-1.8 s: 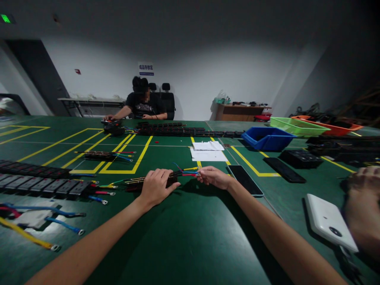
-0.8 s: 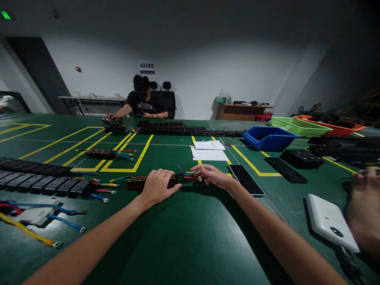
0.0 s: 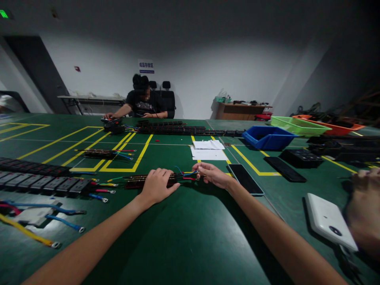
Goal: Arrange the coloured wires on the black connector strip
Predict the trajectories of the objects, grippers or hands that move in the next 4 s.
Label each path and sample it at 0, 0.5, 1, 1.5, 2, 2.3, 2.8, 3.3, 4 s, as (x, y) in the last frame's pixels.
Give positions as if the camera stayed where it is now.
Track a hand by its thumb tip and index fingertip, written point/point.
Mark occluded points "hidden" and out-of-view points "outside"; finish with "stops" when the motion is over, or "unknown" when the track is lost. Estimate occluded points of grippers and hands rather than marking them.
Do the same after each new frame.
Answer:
right hand: (197, 169)/(194, 170) (198, 170)/(204, 179) (191, 173)/(201, 181) (192, 174)/(201, 181) (192, 168)/(200, 175) stops

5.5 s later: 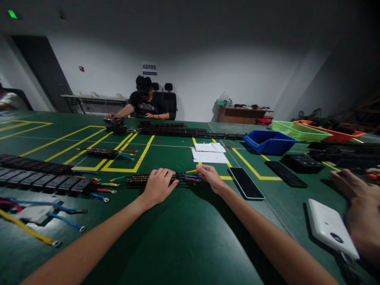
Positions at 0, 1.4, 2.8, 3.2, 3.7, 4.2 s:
right hand: (196, 165)/(196, 173) (197, 171)/(196, 177) (199, 171)/(198, 176) (199, 172)/(197, 175) (202, 168)/(199, 175) (197, 177)/(194, 180)

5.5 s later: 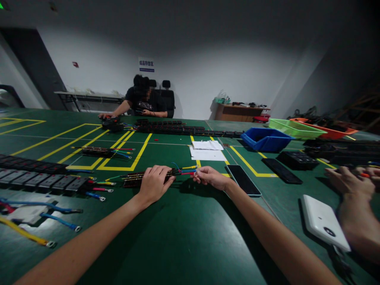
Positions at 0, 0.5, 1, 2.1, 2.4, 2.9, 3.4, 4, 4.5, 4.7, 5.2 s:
right hand: (196, 173)/(194, 179) (193, 171)/(190, 179) (191, 172)/(190, 179) (187, 173)/(194, 180) stops

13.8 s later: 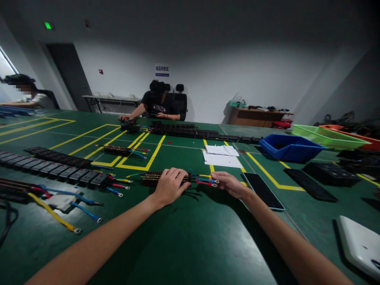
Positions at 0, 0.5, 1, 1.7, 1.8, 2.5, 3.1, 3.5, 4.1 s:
black connector strip with coloured wires: (173, 179) (173, 180) (170, 181) (172, 174) (172, 172) stops
left hand: (190, 183)/(188, 177) (190, 184)/(187, 178) (187, 183)/(182, 174) (187, 176)/(179, 171) (187, 175)/(179, 170) stops
right hand: (211, 175)/(212, 181) (207, 175)/(211, 182) (205, 176)/(210, 184) (207, 167)/(209, 175) (206, 166)/(208, 173) (204, 165)/(206, 169) (205, 166)/(206, 170) (206, 167)/(207, 167) (207, 162)/(206, 174)

